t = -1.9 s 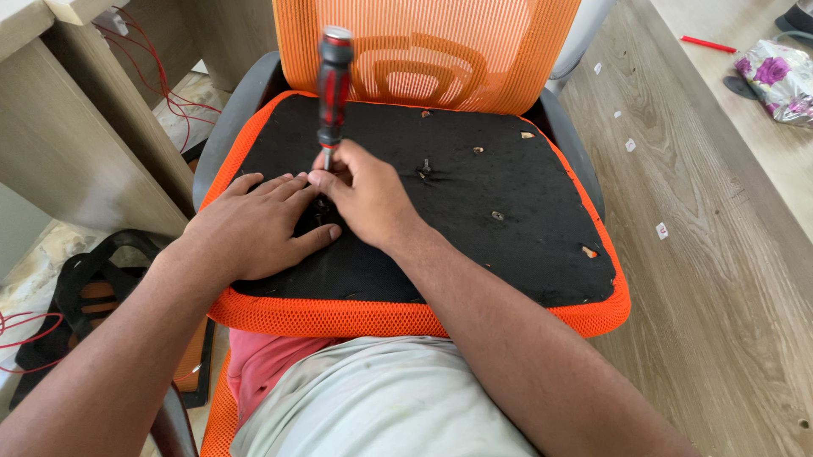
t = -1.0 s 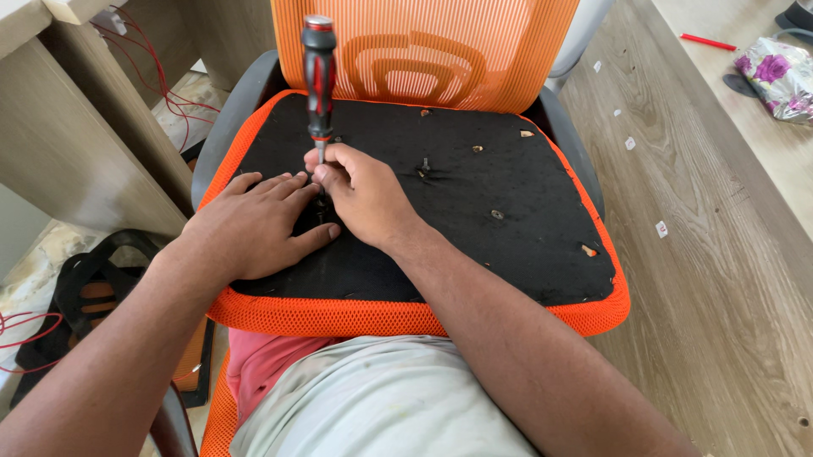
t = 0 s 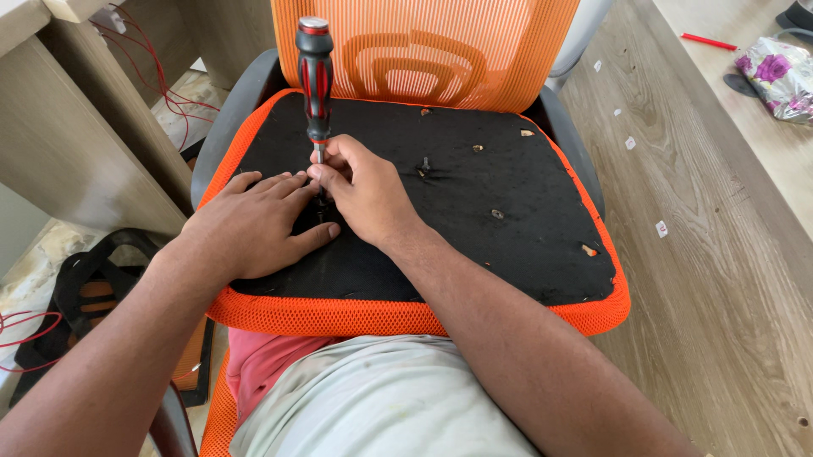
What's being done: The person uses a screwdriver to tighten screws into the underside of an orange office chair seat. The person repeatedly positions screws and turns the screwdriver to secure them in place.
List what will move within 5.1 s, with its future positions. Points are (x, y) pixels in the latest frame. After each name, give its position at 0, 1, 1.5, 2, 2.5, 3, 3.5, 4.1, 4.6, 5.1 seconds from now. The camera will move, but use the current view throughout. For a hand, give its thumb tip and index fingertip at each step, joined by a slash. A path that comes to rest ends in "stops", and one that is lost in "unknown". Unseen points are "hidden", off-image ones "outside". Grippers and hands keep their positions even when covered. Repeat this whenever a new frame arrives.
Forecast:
red and black screwdriver: (318, 99) (315, 102) (328, 105) (320, 124) (337, 105) (334, 104) (325, 105) (333, 107) (325, 103) (334, 103)

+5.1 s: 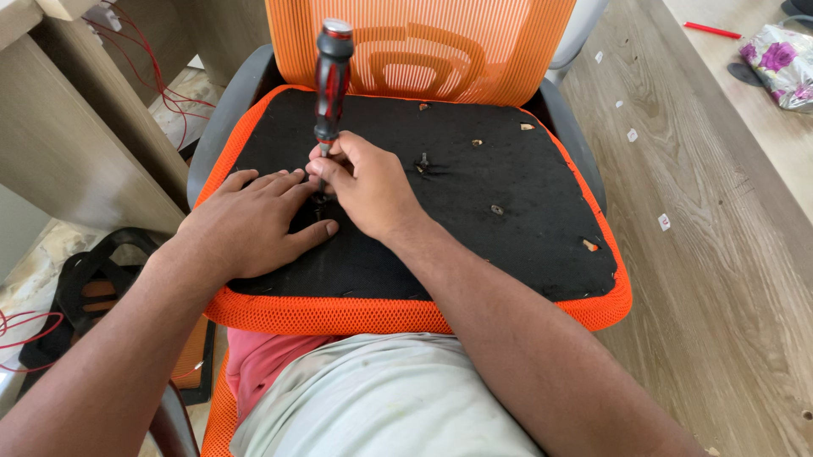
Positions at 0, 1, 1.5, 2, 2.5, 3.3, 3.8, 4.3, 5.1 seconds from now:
red and black screwdriver: (329, 100) (339, 105) (341, 104) (326, 101) (326, 107) (315, 113) (314, 118) (325, 114) (333, 115)
right hand: (314, 161)/(314, 159) (321, 141)/(332, 137) (323, 150)/(339, 140) (323, 147)/(329, 133) (311, 154)/(318, 137) (309, 159)/(310, 138) (307, 159)/(303, 137) (306, 150)/(304, 130) (315, 162)/(337, 152)

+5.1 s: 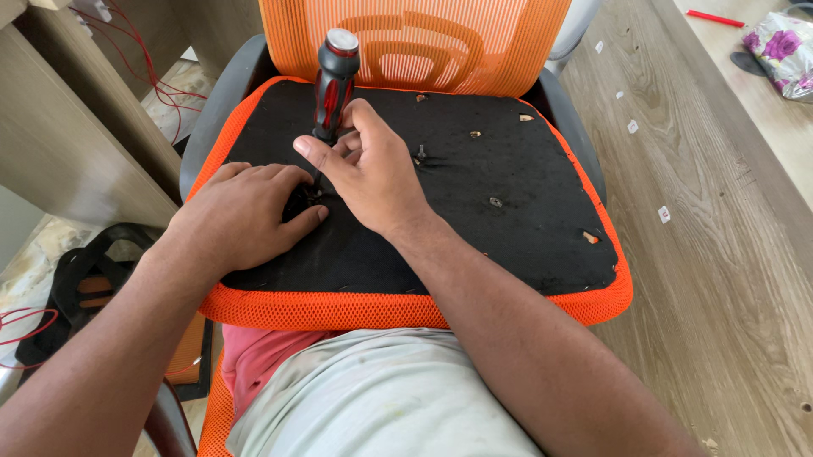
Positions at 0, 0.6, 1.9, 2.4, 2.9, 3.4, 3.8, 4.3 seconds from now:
red and black screwdriver: (329, 105) (336, 102) (351, 93) (348, 94) (357, 99) (343, 95) (349, 97) (337, 96)
right hand: (311, 154)/(333, 143) (314, 146)/(331, 132) (311, 157)/(307, 155) (310, 160)/(305, 160) (317, 159)/(315, 160) (313, 166)/(317, 168) (315, 168)/(313, 169) (317, 167)/(323, 170)

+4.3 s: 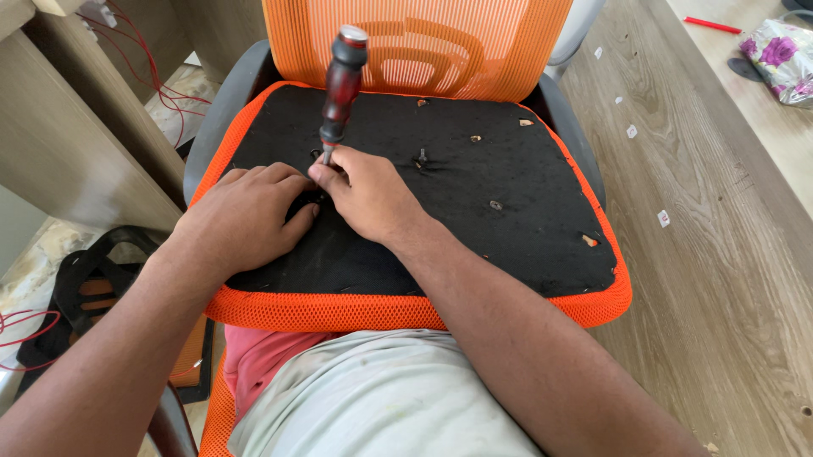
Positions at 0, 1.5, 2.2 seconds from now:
red and black screwdriver: (338, 103) (355, 105) (332, 114)

